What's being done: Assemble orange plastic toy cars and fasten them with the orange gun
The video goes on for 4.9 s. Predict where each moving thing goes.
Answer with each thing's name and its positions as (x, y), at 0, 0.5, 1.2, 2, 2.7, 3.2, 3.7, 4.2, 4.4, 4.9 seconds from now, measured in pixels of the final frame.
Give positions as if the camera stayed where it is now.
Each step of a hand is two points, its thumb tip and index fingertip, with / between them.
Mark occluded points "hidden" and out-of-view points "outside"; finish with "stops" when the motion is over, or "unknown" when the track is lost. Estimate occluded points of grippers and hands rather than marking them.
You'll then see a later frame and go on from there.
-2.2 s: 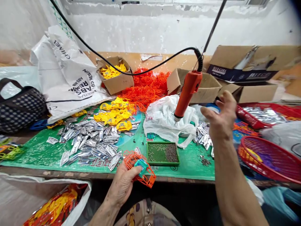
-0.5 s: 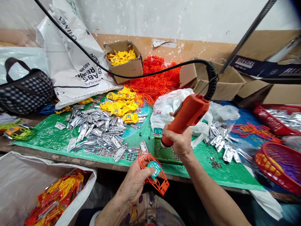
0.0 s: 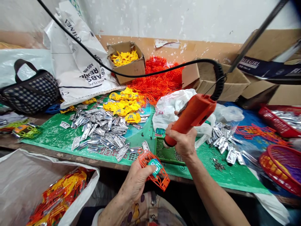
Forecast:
orange electric screwdriver gun: (189, 118) (218, 127) (216, 138) (200, 118) (190, 120) (224, 119) (222, 130) stops
right hand: (167, 130)/(170, 129) (175, 147)/(186, 117) (165, 158)/(175, 131) (171, 132)/(175, 132) (166, 134)/(168, 134) (181, 140)/(189, 118) (174, 150)/(185, 124) (174, 151)/(186, 121) (174, 150)/(186, 119) (172, 153)/(184, 123)

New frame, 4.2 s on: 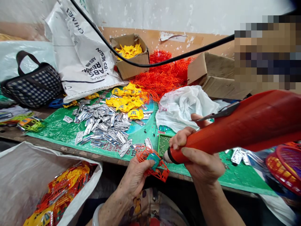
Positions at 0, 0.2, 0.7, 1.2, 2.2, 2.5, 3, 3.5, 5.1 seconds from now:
orange electric screwdriver gun: (238, 129) (238, 129) (238, 131) (239, 132) (211, 128) (210, 127) (237, 129) (230, 135) hidden
orange toy car frame with teal insert: (153, 163) (153, 163) (153, 164) (152, 164) (154, 163) (153, 163) (153, 162) (153, 163) (142, 162)
left hand: (158, 161)/(157, 155) (158, 161)/(156, 155) (156, 161)/(155, 155) (157, 160)/(155, 156) (157, 161)/(157, 155) (156, 161)/(156, 154) (155, 159)/(155, 152) (155, 160)/(155, 154) (143, 163)/(145, 152)
right hand: (181, 149)/(195, 118) (182, 148)/(195, 116) (179, 151)/(193, 120) (181, 147)/(193, 121) (176, 141)/(180, 139) (175, 140)/(180, 133) (192, 145)/(206, 122) (175, 155)/(190, 127) unknown

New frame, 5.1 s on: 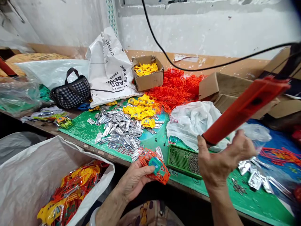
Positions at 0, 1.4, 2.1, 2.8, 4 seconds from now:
orange toy car frame with teal insert: (155, 166) (145, 157) (149, 156) (152, 158) (163, 163)
silver plastic side panel: (159, 152) (154, 162) (160, 163) (162, 162) (166, 177)
left hand: (157, 167)/(158, 158) (144, 152)/(148, 151) (149, 158)/(151, 155) (145, 161)/(145, 149) (157, 179)/(170, 175)

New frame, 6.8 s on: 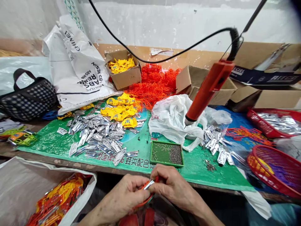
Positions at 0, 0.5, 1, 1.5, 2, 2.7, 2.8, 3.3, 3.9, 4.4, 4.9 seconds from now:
orange electric screwdriver gun: (208, 92) (195, 98) (181, 119) (176, 125) (175, 125) (186, 123) (181, 124) (175, 125) (182, 130) (184, 125) (179, 127)
orange toy car frame with teal insert: (147, 190) (138, 178) (138, 171) (138, 169) (140, 166) (142, 164) (142, 164) (142, 165) (142, 167) (140, 164) (142, 162)
silver plastic side panel: (149, 185) (141, 166) (139, 162) (140, 159) (141, 158) (142, 159) (142, 159) (142, 159) (143, 159) (140, 155) (141, 155)
left hand: (153, 193)/(157, 200) (142, 173)/(147, 171) (143, 166)/(147, 166) (143, 163)/(148, 163) (145, 162)/(149, 162) (148, 162)/(150, 165) (147, 163)/(149, 166) (147, 163)/(150, 163) (149, 162)/(151, 163) (145, 156)/(147, 156) (144, 154)/(143, 153)
right hand: (147, 186)/(152, 185) (192, 103)/(196, 93) (163, 129)/(167, 121) (160, 131)/(163, 131) (159, 133)/(163, 130) (163, 136)/(171, 113) (159, 138)/(167, 115) (155, 137)/(163, 118) (151, 146)/(156, 136) (163, 135)/(169, 130) (160, 136)/(165, 137)

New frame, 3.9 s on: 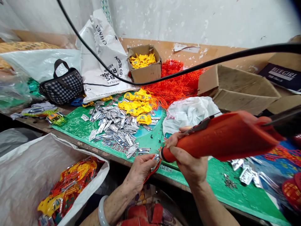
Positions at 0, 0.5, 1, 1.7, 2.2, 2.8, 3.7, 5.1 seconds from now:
orange electric screwdriver gun: (216, 138) (215, 132) (205, 132) (210, 130) (234, 137) (217, 135) (209, 141) (230, 93)
orange toy car frame with teal insert: (155, 166) (152, 161) (154, 160) (156, 159) (155, 163) (154, 163) (152, 165) (161, 156)
left hand: (162, 161)/(164, 163) (159, 155)/(159, 155) (157, 153)/(155, 151) (156, 152)/(154, 155) (159, 155)/(156, 156) (157, 156)/(157, 156) (158, 153)/(155, 156) (155, 161)/(160, 159)
right hand: (169, 147)/(175, 138) (183, 137)/(190, 133) (177, 137)/(183, 139) (182, 135)/(187, 134) (180, 147)/(191, 122) (172, 147)/(179, 132) (162, 151)/(168, 140) unknown

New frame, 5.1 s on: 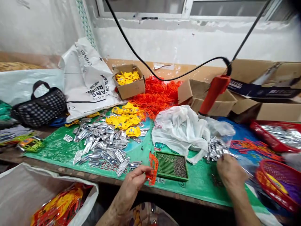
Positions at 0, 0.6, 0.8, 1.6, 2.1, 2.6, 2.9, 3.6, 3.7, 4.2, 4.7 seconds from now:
orange toy car frame with teal insert: (152, 168) (153, 170) (155, 180) (146, 176) (142, 173) (137, 172) (114, 170) (111, 169) (112, 169) (114, 167) (120, 168)
silver plastic side panel: hidden (183, 156) (163, 165) (151, 174) (146, 174) (142, 171) (137, 165) (142, 176) (143, 175) (143, 175) hidden
left hand: (146, 174)/(152, 171) (148, 166)/(153, 166) (156, 173)/(158, 169) (146, 165)/(153, 168) (140, 163)/(148, 165) (135, 163)/(143, 165) (112, 160)/(120, 161) (108, 159)/(115, 160) (108, 159)/(116, 160) (111, 159)/(117, 159) (118, 158)/(124, 160)

